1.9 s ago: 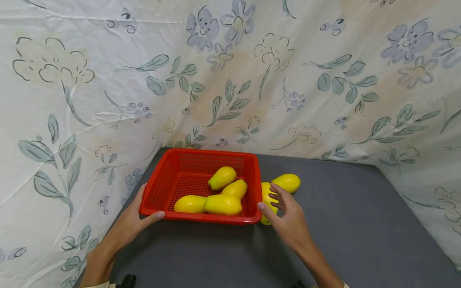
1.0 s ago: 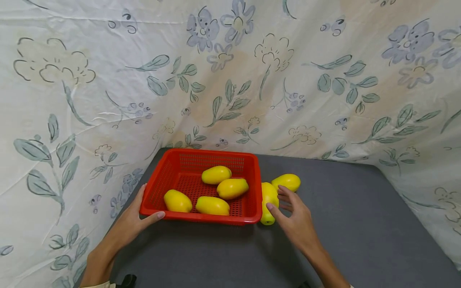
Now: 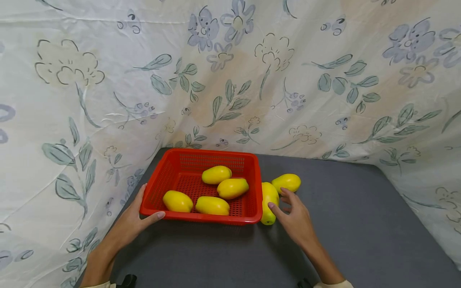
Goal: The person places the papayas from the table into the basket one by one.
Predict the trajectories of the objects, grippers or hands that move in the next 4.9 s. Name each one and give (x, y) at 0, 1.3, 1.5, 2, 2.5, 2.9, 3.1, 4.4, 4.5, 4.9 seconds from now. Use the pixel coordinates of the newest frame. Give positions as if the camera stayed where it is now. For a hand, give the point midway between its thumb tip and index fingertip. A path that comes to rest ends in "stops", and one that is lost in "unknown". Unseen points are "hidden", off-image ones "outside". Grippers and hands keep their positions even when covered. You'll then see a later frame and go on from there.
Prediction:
large yellow papaya: (269, 203) (268, 203) (268, 203) (269, 204) (272, 208) (278, 206) (280, 205) (277, 196) (275, 195) (266, 194)

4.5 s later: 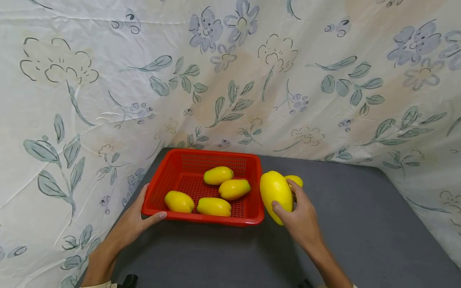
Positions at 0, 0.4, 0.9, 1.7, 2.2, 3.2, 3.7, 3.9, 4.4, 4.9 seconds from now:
large yellow papaya: (277, 197) (267, 196) (244, 198) (224, 204) stops
right hand: (282, 190) (273, 190) (266, 190) (276, 191) (284, 190) (295, 187) (296, 183) (295, 183) (291, 182) (289, 181)

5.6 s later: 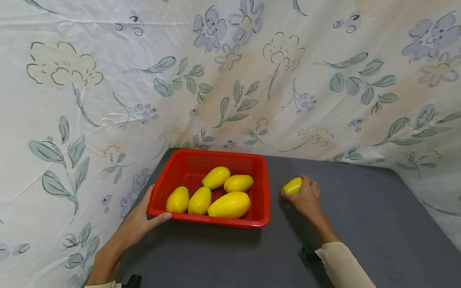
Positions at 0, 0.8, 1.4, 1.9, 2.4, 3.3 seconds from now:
small yellow papaya: (294, 186) (294, 185) (286, 180) (272, 183) (260, 193) (249, 201)
right hand: (295, 185) (295, 183) (287, 177) (272, 181) (260, 191) (274, 199)

